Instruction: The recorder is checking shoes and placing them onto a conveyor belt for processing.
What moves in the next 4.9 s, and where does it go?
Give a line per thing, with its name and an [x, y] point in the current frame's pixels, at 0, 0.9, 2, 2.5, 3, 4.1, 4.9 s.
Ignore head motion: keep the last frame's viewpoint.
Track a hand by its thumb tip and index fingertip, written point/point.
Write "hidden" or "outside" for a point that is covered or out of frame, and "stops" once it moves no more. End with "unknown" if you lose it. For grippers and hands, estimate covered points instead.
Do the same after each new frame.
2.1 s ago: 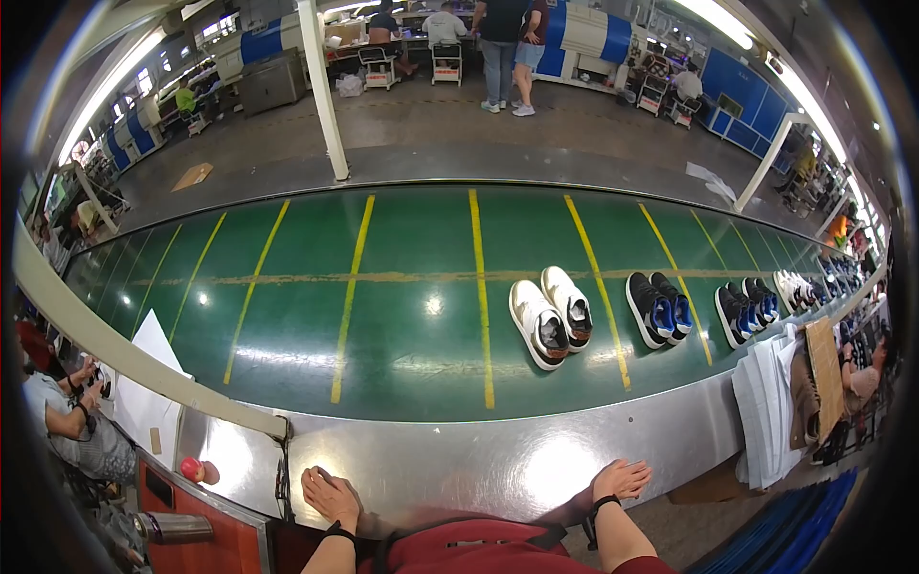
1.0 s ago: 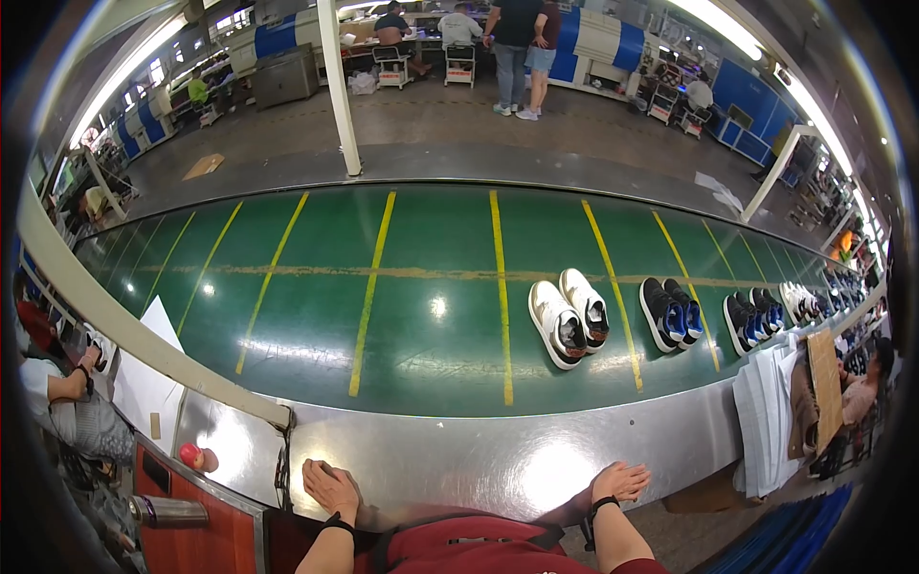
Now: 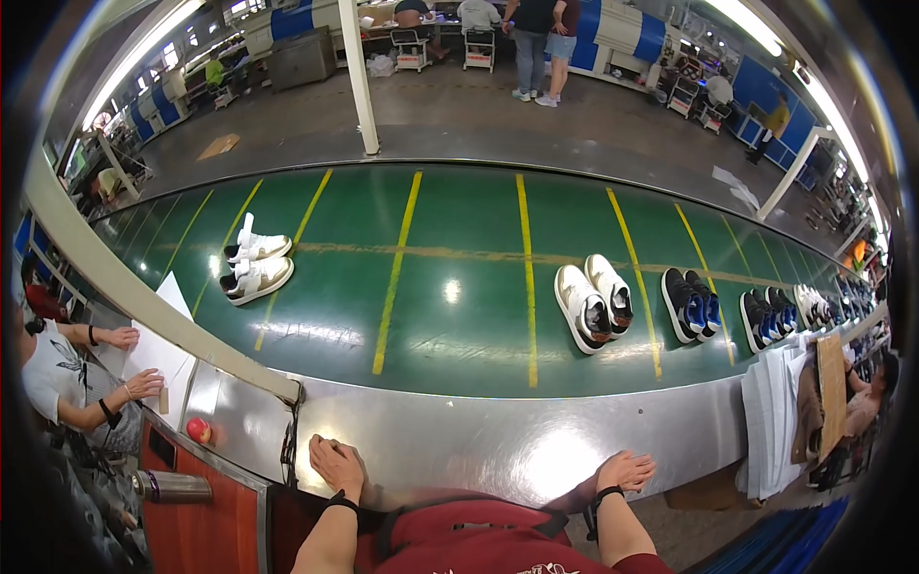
white strap sneaker: [258, 280] [258, 280] [258, 280] [258, 280] [268, 287] [343, 403] [340, 398]
white strap sneaker: [258, 248] [258, 248] [258, 248] [258, 248] [260, 257] [299, 397] [276, 396]
left hand: [340, 448]/[333, 446] [332, 446]/[319, 438] [290, 288]/[281, 270] [226, 272]/[226, 262] [241, 291]/[242, 291] [334, 434]/[314, 432] [366, 441]/[350, 431]
right hand: [632, 455]/[651, 458] [625, 456]/[645, 460] [548, 426]/[571, 415] [546, 436]/[571, 426] [541, 437]/[566, 427] [515, 416]/[541, 408] [508, 414]/[534, 406]

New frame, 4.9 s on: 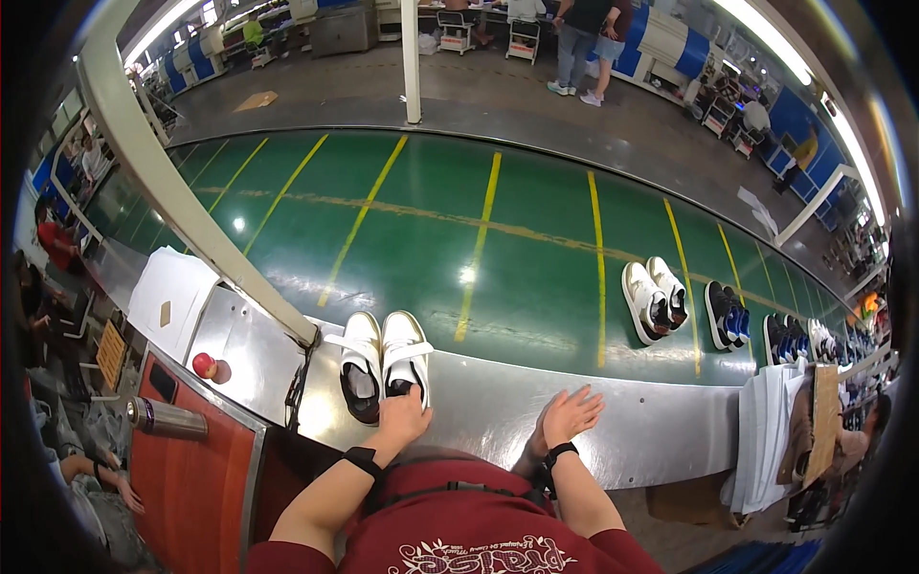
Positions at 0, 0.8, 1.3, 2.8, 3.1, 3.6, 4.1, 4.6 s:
white strap sneaker: [406, 364] [398, 358] [392, 352] [399, 374] stops
left hand: [430, 411]/[413, 399] [422, 406]/[406, 397] [415, 401]/[399, 393] [395, 403]/[406, 388] [395, 403]/[402, 389] [389, 400]/[397, 391] stops
right hand: [566, 394]/[591, 388] [557, 398]/[582, 389] [550, 396]/[575, 387] [437, 380]/[435, 386] [420, 359]/[420, 378] [422, 378]/[422, 396] [418, 387]/[419, 406] [409, 392]/[415, 413]

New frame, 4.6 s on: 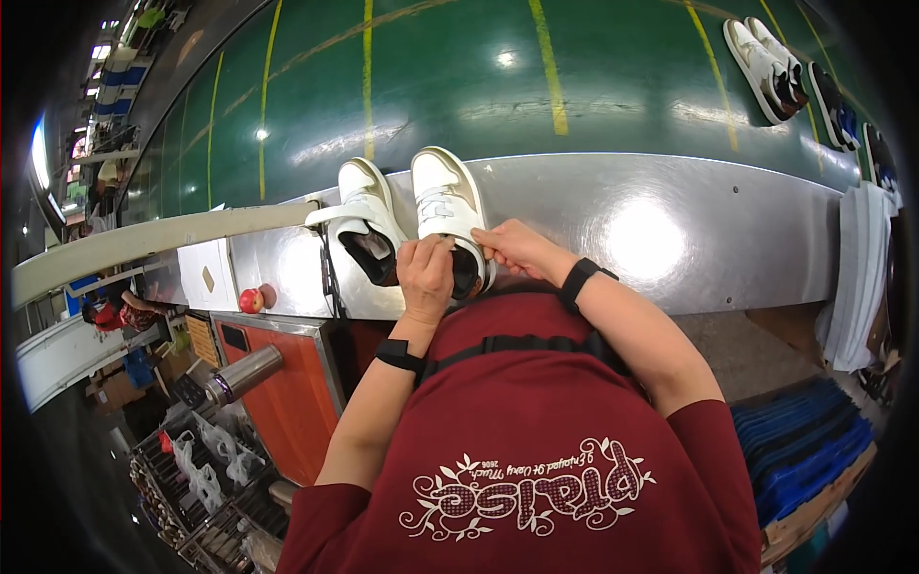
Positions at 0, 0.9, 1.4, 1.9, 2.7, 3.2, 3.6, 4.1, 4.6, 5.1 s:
white strap sneaker: [449, 215] [479, 220] [455, 239] [478, 232] [473, 234] [470, 235] [475, 228] [491, 224] [598, 173] [576, 176]
white strap sneaker: [369, 221] [369, 221] [369, 221] [369, 221] [369, 221] [369, 221] [369, 221] [369, 221] [366, 212] [423, 232]
left hand: [445, 251]/[451, 239] [459, 248]/[442, 207] [367, 188]/[379, 143] [444, 157]/[422, 131] [436, 159]/[426, 134] [432, 162]/[423, 140] [421, 160]/[407, 150] [424, 177]/[406, 166] [373, 237]/[338, 221] [441, 242]/[404, 215]
right hand: [473, 231]/[490, 255] [490, 227]/[488, 202] [480, 281]/[468, 219] [492, 275]/[515, 300] [472, 265]/[494, 297] [468, 271]/[488, 304] [475, 270]/[483, 250] [503, 249]/[516, 244] [618, 206]/[630, 214] [498, 230]/[498, 201]

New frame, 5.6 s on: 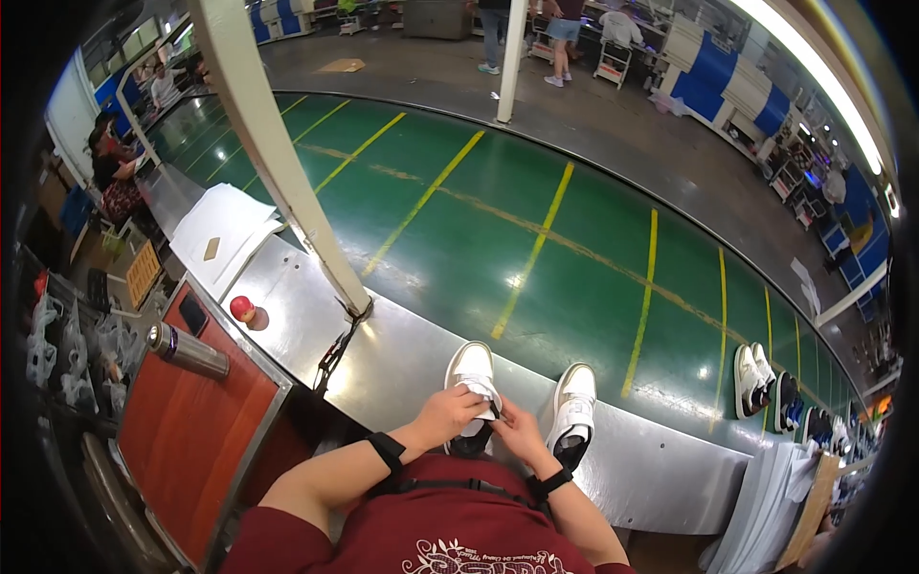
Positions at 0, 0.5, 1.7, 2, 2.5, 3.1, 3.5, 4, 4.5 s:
left hand: [474, 414]/[487, 401] [480, 426]/[476, 415] [440, 367]/[434, 370] [469, 365]/[456, 368] [456, 372]/[452, 388] [466, 370]/[463, 384] [461, 386]/[459, 400] [469, 396]/[466, 411] [474, 405]/[461, 422]
right hand: [491, 422]/[493, 396] [491, 423]/[494, 394] [454, 438]/[460, 433] [442, 438]/[462, 432] [433, 447]/[457, 426] [457, 429]/[473, 428] [458, 432]/[476, 436] [465, 433]/[480, 439] [465, 435]/[481, 441]

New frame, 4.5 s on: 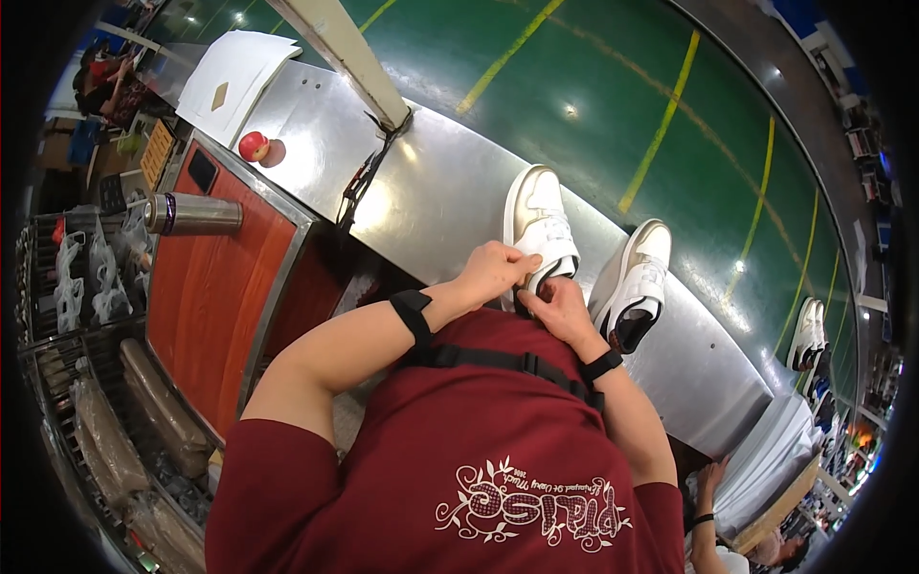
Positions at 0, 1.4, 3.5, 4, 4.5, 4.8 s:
white strap sneaker: [633, 286] [639, 272] [745, 241] stops
white strap sneaker: [540, 232] [591, 257] [729, 213] stops
left hand: [539, 260]/[519, 279] [486, 238]/[480, 213] [480, 218]/[467, 184] [469, 214]/[463, 182] [460, 214]/[451, 182] [472, 223]/[465, 190]
right hand: [522, 296]/[539, 304] [588, 345]/[609, 314] [658, 339]/[677, 345] unknown

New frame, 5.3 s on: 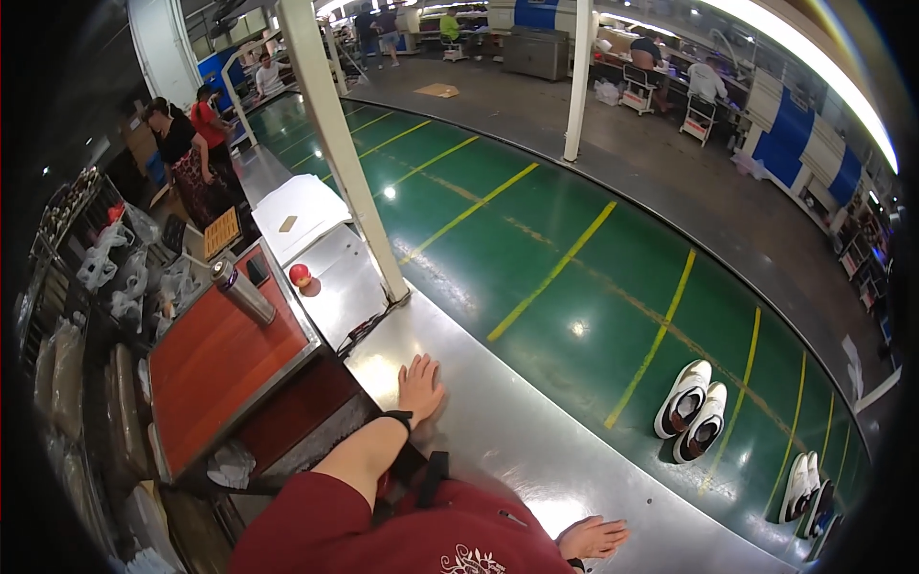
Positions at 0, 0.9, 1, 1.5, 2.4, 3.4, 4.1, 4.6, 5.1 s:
right hand: [603, 521]/[626, 524] [597, 519]/[624, 524] [596, 517]/[624, 522] [593, 514]/[621, 519] [588, 510]/[616, 516] [577, 504]/[606, 510] [568, 500]/[599, 505] unknown

